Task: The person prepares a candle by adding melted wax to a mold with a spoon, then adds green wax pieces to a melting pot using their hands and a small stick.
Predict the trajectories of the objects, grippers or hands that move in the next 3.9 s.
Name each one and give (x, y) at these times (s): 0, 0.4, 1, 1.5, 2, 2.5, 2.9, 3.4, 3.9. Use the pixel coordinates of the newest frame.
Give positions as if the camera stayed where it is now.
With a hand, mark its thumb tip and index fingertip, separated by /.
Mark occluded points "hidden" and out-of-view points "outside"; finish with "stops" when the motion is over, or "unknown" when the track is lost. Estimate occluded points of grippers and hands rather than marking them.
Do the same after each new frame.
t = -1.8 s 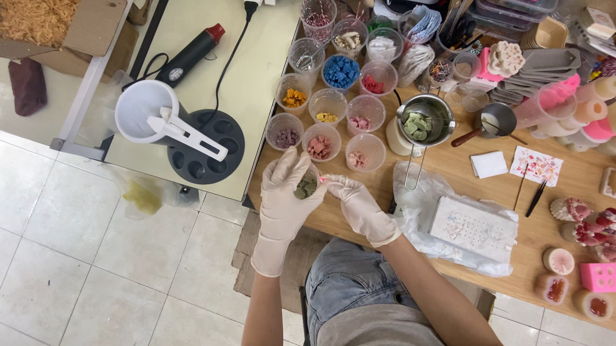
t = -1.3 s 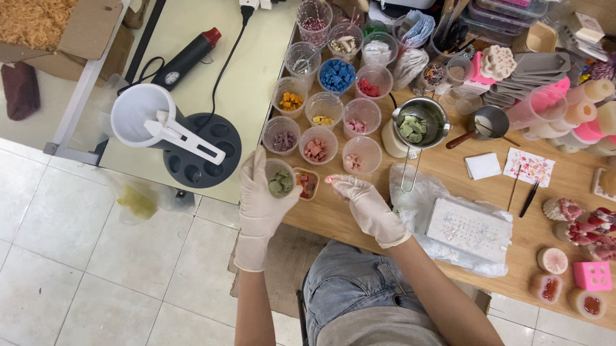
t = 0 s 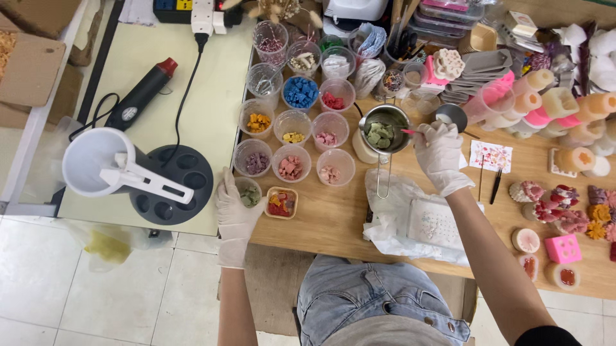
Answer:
small pink stick: (408, 132) (407, 147) (474, 169) (482, 166) (473, 174) stops
left hand: (267, 200)/(224, 167) (269, 204)/(225, 172) (304, 226)/(277, 207) (377, 205)/(372, 178) (367, 228)/(355, 210) (353, 189)/(343, 164) (352, 187)/(343, 163) (349, 193)/(346, 181) (369, 194)/(363, 188)
right hand: (417, 134)/(422, 129) (406, 154)/(409, 151) (479, 175)/(480, 168) (481, 170)/(485, 166) (430, 158)/(428, 151) (422, 156)/(422, 147) (424, 159)/(424, 150) (433, 164)/(433, 156) (420, 138)/(428, 129)

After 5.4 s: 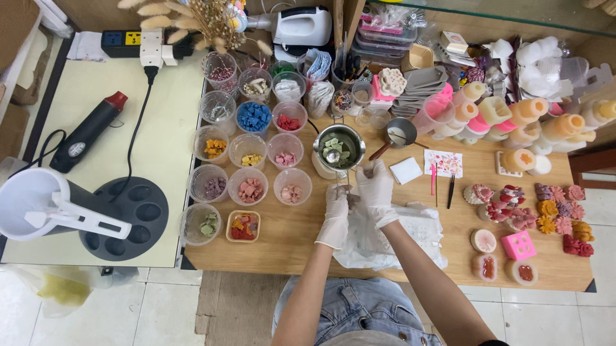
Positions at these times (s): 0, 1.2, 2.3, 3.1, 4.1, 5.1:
metal spoon: (340, 161) (353, 145) (349, 145) (352, 144) (347, 148) (358, 148)
left hand: (342, 187)/(347, 188) (330, 186)/(342, 194) (328, 184)/(340, 195) stops
right hand: (359, 168)/(366, 171) (358, 151)/(358, 143) (355, 151)/(353, 144) (358, 146)/(356, 139) (350, 159)/(347, 152) (361, 154)/(359, 145)

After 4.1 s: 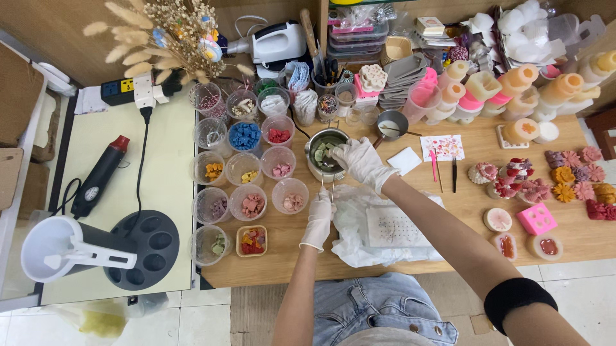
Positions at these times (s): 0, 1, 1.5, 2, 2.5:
metal spoon: (330, 150) (340, 148) (339, 148) (350, 139) (350, 140)
left hand: (322, 187)/(334, 198) (324, 188)/(334, 199) (325, 188)/(334, 199) (327, 228)/(333, 231) (344, 218)/(349, 213)
right hand: (338, 160)/(334, 153) (347, 153)/(343, 145) (346, 151)/(345, 146) (351, 148)/(353, 141) (404, 157)/(407, 146)

